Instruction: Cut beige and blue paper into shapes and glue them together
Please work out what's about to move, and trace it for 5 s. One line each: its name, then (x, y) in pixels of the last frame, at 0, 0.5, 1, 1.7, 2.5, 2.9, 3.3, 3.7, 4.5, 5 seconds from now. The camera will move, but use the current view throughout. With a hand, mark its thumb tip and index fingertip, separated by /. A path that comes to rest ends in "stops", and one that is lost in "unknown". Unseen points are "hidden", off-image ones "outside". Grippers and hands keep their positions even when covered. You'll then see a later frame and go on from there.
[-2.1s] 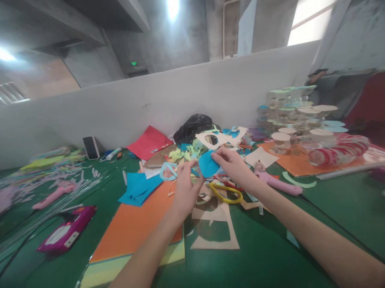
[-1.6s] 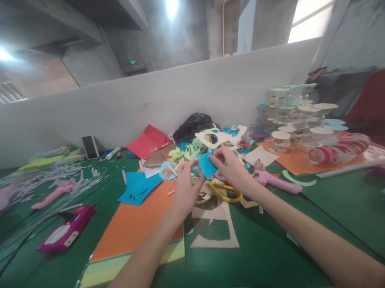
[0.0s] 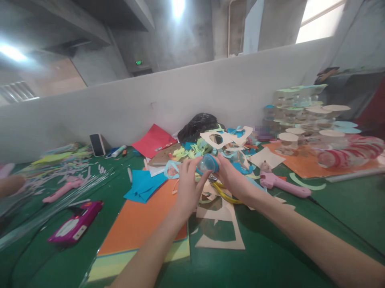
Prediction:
round blue paper cutout: (211, 163) (212, 164) (211, 164) (218, 184) (224, 230) (222, 228) stops
small clear plastic cup: (207, 164) (207, 165) (208, 165) (213, 182) (221, 226) stops
left hand: (208, 170)/(203, 160) (209, 171)/(204, 159) (209, 171)/(205, 160) (216, 185)/(215, 175) (214, 244)/(222, 217) (198, 229)/(209, 218) (186, 225)/(211, 218) (193, 221)/(213, 217) stops

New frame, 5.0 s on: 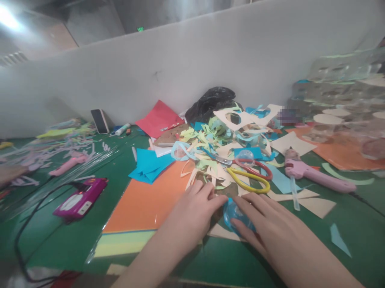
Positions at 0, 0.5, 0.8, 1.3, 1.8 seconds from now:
round blue paper cutout: (237, 217) (248, 193) (236, 155) (213, 159) (212, 155)
small clear plastic cup: (239, 215) (255, 193) (249, 156) hidden hidden
left hand: (206, 206)/(225, 204) (197, 179)/(205, 175) (202, 147)/(213, 156) (221, 155)/(216, 151) (217, 151)/(213, 147)
right hand: (253, 219)/(239, 226) (258, 201)/(243, 186) (251, 163)/(246, 151) (253, 150)/(245, 144) (243, 173)/(249, 172)

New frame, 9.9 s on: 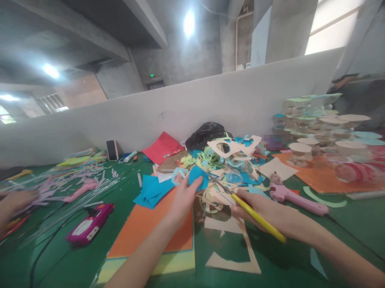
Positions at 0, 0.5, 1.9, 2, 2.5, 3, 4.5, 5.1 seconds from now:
right hand: (229, 207)/(240, 209) (231, 210)/(239, 207) (228, 203)/(240, 211) (230, 205)/(238, 210) (225, 200)/(241, 212) (228, 202)/(234, 210) (228, 204)/(242, 210) (231, 206)/(239, 210)

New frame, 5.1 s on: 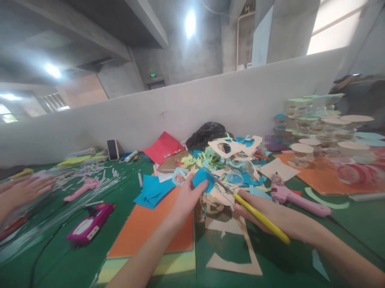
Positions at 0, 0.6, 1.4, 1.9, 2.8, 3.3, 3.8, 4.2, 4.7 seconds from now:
scissors with yellow and red handles: (244, 203) (242, 202) (237, 201) (238, 189) (246, 200) (245, 203) (242, 202) stops
left hand: (207, 179)/(198, 171) (208, 178)/(209, 178) (209, 181)/(209, 174) (202, 187)/(203, 169) unknown
right hand: (232, 207)/(240, 211) (227, 204)/(237, 211) (227, 205)/(238, 196) (235, 192)/(246, 184) (228, 199)/(245, 212) (228, 202)/(239, 209) (229, 202)/(238, 213) (226, 200)/(243, 212) (229, 205)/(242, 210)

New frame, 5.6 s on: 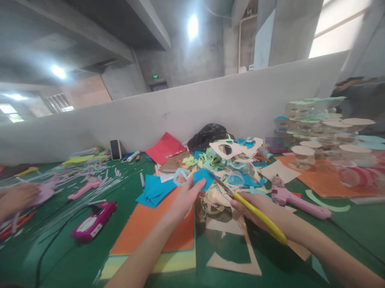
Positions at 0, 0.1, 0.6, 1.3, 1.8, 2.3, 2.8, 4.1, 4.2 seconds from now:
right hand: (228, 200)/(241, 212) (228, 199)/(242, 212) (228, 202)/(237, 209) (230, 206)/(239, 212) (228, 199)/(242, 213) (228, 203)/(240, 213) (229, 196)/(245, 211) (229, 199)/(242, 203) (228, 198)/(241, 201)

